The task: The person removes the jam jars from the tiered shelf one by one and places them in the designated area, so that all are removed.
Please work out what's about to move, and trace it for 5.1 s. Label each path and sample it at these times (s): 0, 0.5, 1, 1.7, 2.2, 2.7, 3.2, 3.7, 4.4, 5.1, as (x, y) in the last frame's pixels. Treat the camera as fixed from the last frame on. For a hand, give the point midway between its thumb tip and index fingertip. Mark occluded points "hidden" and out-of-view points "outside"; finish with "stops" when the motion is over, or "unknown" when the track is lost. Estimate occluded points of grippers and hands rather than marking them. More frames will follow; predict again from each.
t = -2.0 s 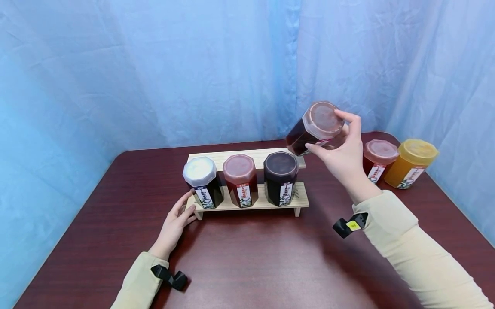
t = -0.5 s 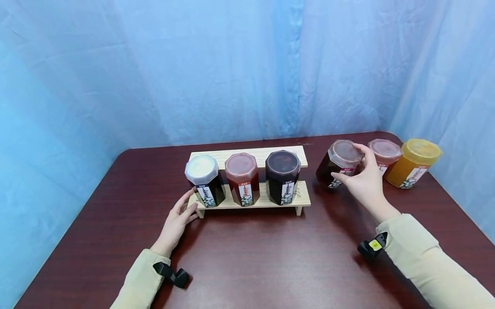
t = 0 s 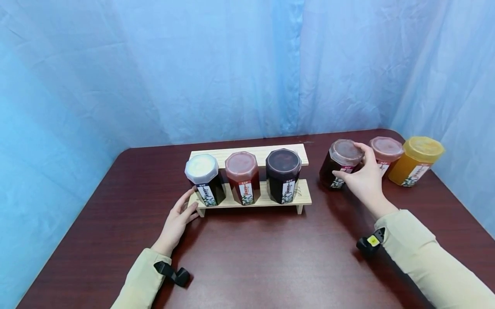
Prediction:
right hand: (347, 157) (343, 156) (343, 156) (343, 156) (346, 154) (347, 154) (349, 155) (349, 154) (355, 158) (342, 169)

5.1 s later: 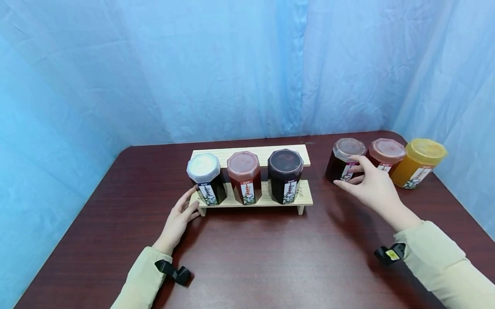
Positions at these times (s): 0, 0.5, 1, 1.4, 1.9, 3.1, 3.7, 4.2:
right hand: (343, 170) (326, 174) (313, 173) (304, 172) (294, 172) (289, 176) stops

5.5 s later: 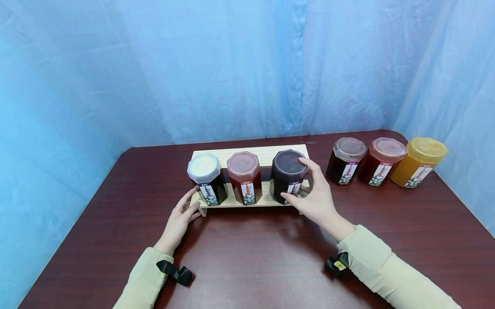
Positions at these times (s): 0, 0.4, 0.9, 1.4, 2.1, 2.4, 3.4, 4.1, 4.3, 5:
black jam jar with dark purple lid: (288, 177) (290, 177) (293, 178) (311, 179) (336, 182) (351, 186) (408, 192) (432, 192) (438, 191) (440, 189)
right hand: (295, 177) (296, 177) (301, 179) (320, 179) (346, 182) (362, 185) (419, 187) (446, 185) (451, 184) (448, 181)

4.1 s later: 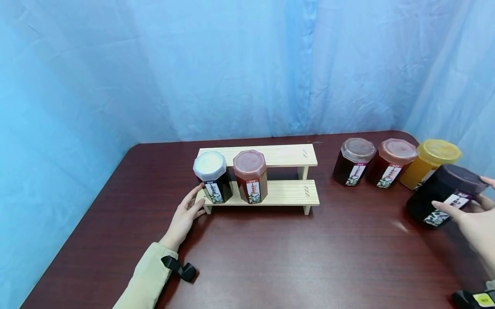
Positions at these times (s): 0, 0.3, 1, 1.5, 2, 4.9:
black jam jar with dark purple lid: (444, 196) (450, 195) (452, 194) stops
right hand: (459, 190) (464, 189) (461, 185) (462, 185) (461, 184) (453, 180)

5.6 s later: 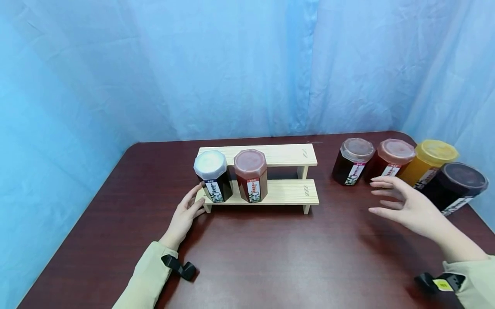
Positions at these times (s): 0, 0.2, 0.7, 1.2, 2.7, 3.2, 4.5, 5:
right hand: (372, 195) (357, 195) (327, 191) (308, 189) (262, 175) (260, 175) (256, 174) (256, 173)

